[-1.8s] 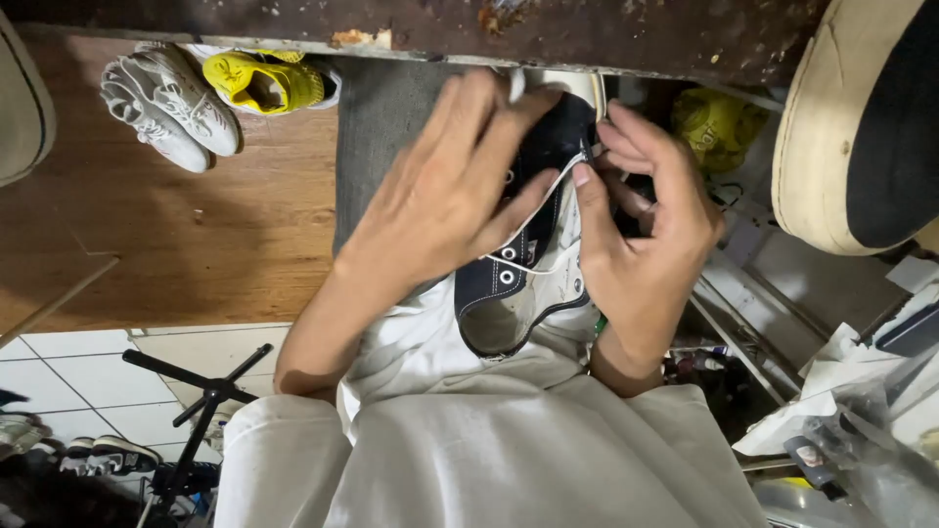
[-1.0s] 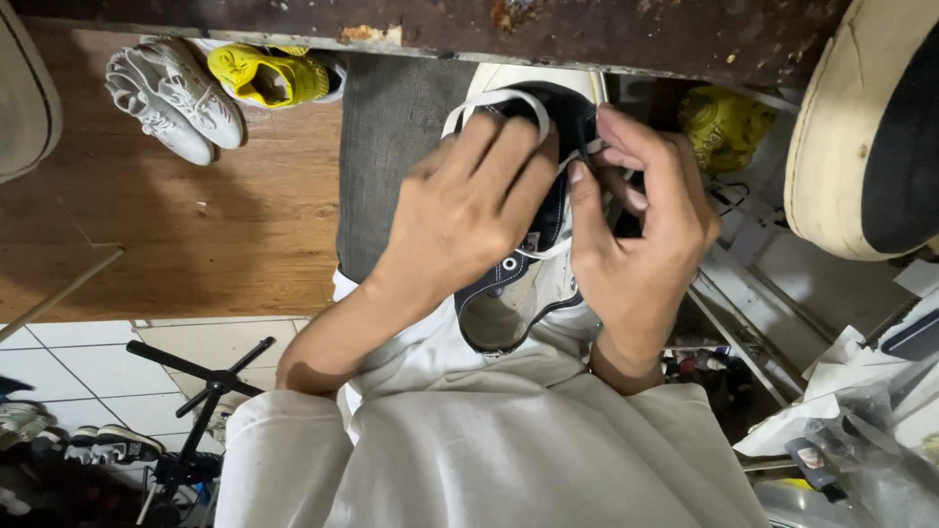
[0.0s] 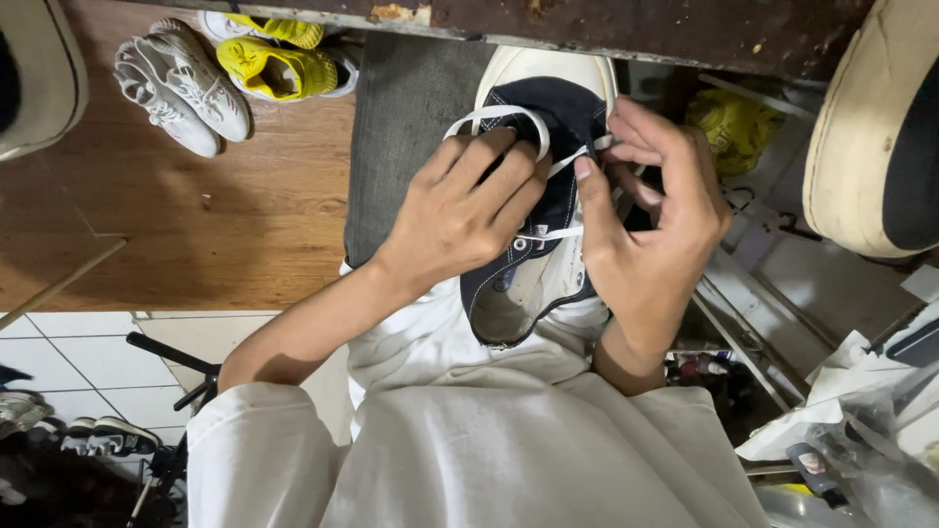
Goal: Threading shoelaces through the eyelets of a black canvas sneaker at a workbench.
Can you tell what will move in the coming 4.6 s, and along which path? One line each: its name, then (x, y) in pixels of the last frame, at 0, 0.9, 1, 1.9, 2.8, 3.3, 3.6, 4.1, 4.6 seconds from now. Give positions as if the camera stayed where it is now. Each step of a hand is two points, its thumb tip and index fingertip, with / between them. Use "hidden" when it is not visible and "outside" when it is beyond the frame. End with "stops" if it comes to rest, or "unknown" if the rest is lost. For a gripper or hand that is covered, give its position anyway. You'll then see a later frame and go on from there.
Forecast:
white flat shoelace: (553, 164) (559, 164) (556, 174) (545, 198) (543, 202) (538, 203) (541, 196) (513, 218) (500, 212)
left hand: (541, 165)/(537, 168) (529, 125)/(545, 98) (524, 97)/(522, 82) (579, 130)/(546, 108) (578, 114)/(537, 100) (564, 129)/(537, 94) (499, 112)/(531, 80) (467, 135)/(449, 96) (481, 130)/(470, 116)
right hand: (586, 155)/(622, 109) (592, 157)/(625, 105) (592, 155)/(632, 106) (590, 156)/(619, 102) (597, 154)/(603, 144) (594, 154)/(597, 145) (590, 156)/(599, 143) (545, 143)/(547, 134) (530, 141)/(528, 141)

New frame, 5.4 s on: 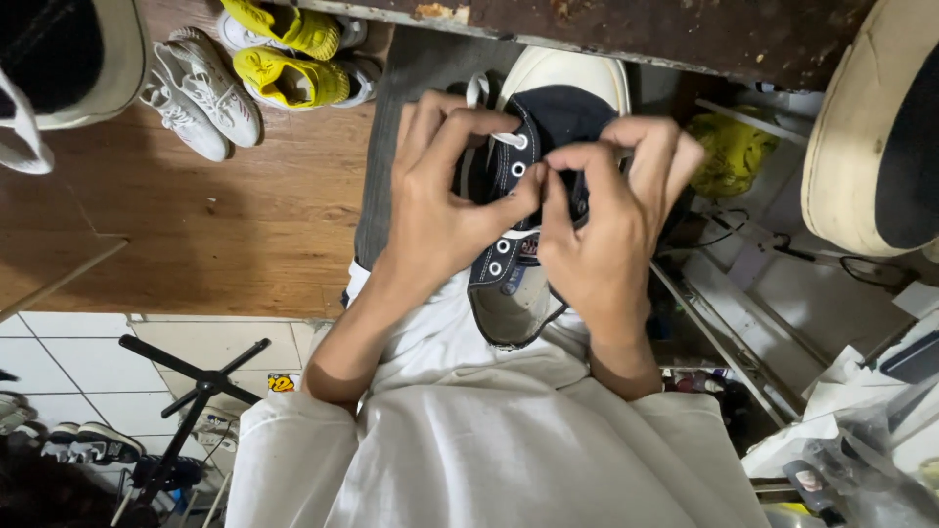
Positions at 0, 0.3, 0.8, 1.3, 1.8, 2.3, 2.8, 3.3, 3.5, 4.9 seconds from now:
white flat shoelace: (511, 144) (557, 168) (573, 162) (571, 157) (554, 160) (537, 164) (586, 169) (541, 152) (536, 140) (515, 264)
left hand: (538, 165)/(514, 125) (538, 170)/(551, 132) (533, 184)/(529, 178) (537, 209)/(526, 191) (520, 196)/(515, 175) (511, 191)/(499, 184) (524, 165)/(541, 157) (520, 156)/(533, 132) (518, 151)/(504, 88) (553, 100)/(537, 52)
right hand: (552, 169)/(560, 172) (562, 215)/(563, 225) (583, 209)/(584, 221) (581, 192)/(544, 165) (538, 185)/(546, 179) (543, 177)/(549, 179) (599, 197)/(596, 189) (529, 167)/(549, 151) (536, 144)/(551, 128) (535, 247)/(526, 246)

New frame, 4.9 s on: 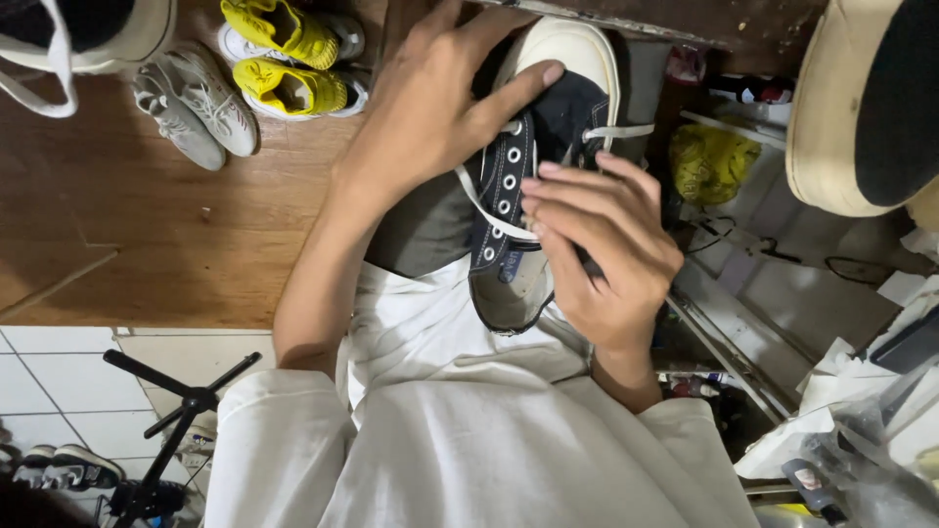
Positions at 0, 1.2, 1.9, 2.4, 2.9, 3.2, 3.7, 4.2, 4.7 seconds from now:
black canvas sneaker with white toe cap: (543, 176) (452, 231) (405, 220) (408, 207) (407, 222) (397, 238) (397, 238) (421, 203) (407, 204)
white flat shoelace: (516, 227) (517, 313) (585, 270) (574, 276) (548, 293) (417, 339) (383, 333) (272, 252) (400, 216)
left hand: (551, 69)/(534, 27) (396, 155)/(415, 102) (280, 186)/(297, 134) (300, 156)/(280, 105) (474, 287)/(449, 269) (434, 369)/(432, 238) outside/(23, 480) (2, 453)/(39, 415) (358, 248)/(362, 223)
right hand: (536, 211)/(528, 209) (671, 447)/(671, 428) (856, 415)/(847, 405) unknown

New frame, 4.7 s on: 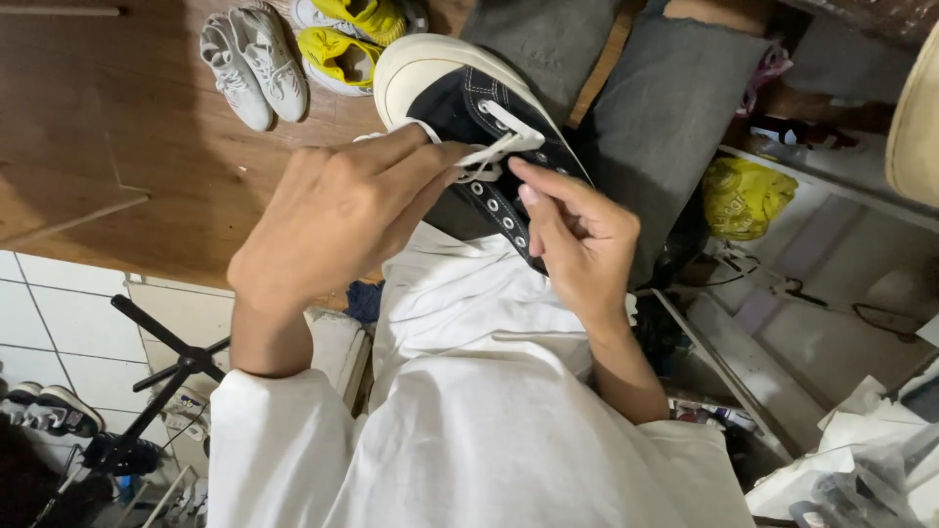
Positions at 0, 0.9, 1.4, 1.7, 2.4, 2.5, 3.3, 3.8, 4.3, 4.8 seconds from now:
black canvas sneaker with white toe cap: (491, 147) (493, 151) (493, 151) (493, 151) (493, 151) (493, 151) (505, 158) (549, 171) (553, 174) (561, 170)
white flat shoelace: (491, 150) (490, 146) (498, 161) (497, 185) (569, 215) (573, 215) (535, 200) (584, 207) (602, 259) (633, 230)
left hand: (446, 173)/(452, 152) (457, 147)/(472, 134) (475, 162)/(493, 161) (490, 166)/(488, 149) (414, 112)/(429, 105) (420, 114)/(434, 105) (397, 66)/(435, 47) (419, 118)/(454, 98) (420, 114)/(452, 97) (482, 178)/(479, 160)
right hand: (530, 191)/(519, 169) (503, 168)/(510, 152) (491, 174)/(504, 154) (510, 199)/(510, 201) (669, 318)/(665, 321) (657, 306)/(651, 312) (567, 225)/(568, 207) (619, 232)/(616, 228) (672, 296)/(663, 299) (663, 262)/(665, 263)

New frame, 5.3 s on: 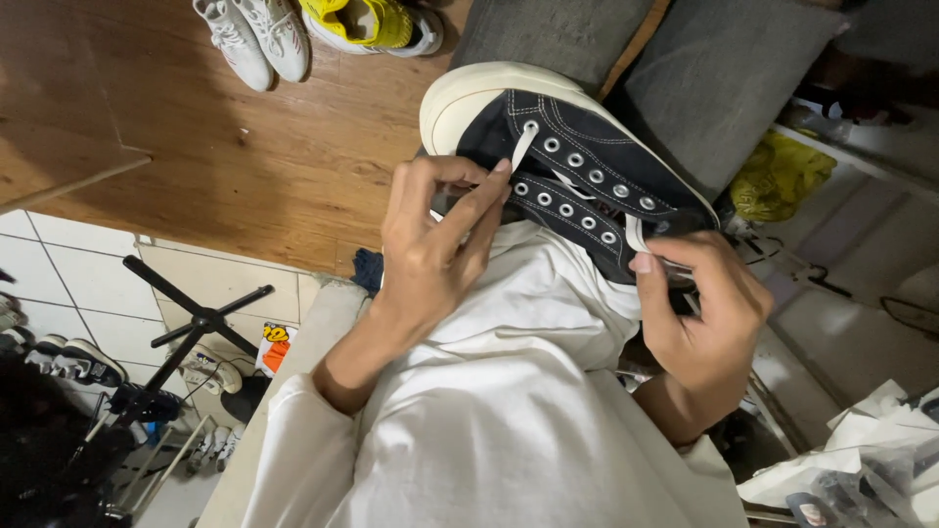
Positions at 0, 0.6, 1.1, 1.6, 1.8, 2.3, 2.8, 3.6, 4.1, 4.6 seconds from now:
black canvas sneaker with white toe cap: (569, 167) (567, 168) (563, 172) (572, 183) (577, 189) (610, 233) (617, 287) stops
white flat shoelace: (634, 232) (633, 230) (639, 239) (627, 278) (623, 286) (648, 329) (675, 260) outside hidden hidden
left hand: (503, 180)/(502, 167) (494, 180)/(487, 176) (479, 180)/(481, 161) (514, 210)/(520, 157) (557, 263)/(574, 149) (583, 305)/(628, 182) (662, 286)/(641, 273) unknown
right hand: (646, 250)/(648, 249) (645, 241)/(649, 241) (676, 250)/(675, 252) (689, 348)/(688, 356) (671, 363)/(678, 366) (704, 406)/(685, 403) (712, 249)/(738, 252) (747, 297)/(694, 274) unknown

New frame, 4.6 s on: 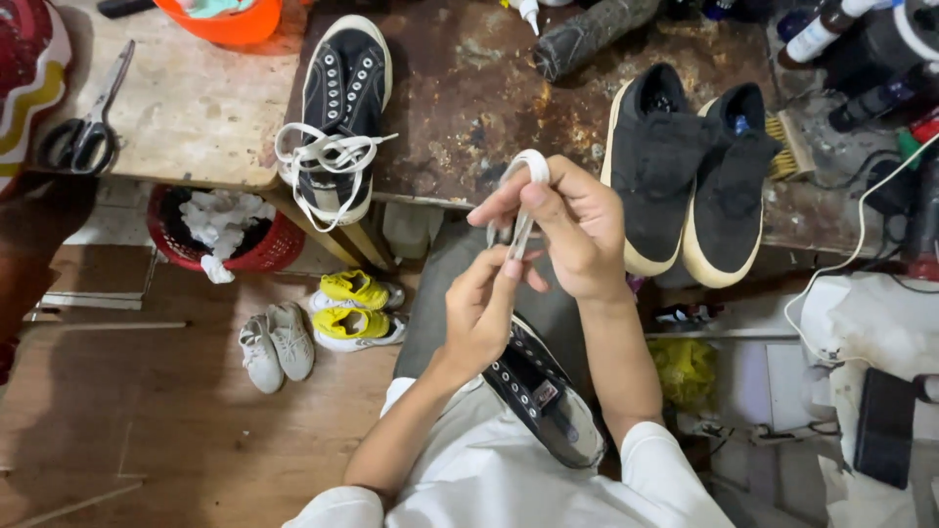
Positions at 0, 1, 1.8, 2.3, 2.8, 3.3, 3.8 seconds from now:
white flat shoelace: (525, 213) (519, 190) (562, 156) outside outside outside outside
left hand: (517, 263)/(539, 257) (522, 149)/(556, 157) (563, 52)/(629, 99) outside unknown
right hand: (524, 188)/(497, 200) (589, 136)/(575, 160) (582, 109)/(527, 157) outside outside outside outside

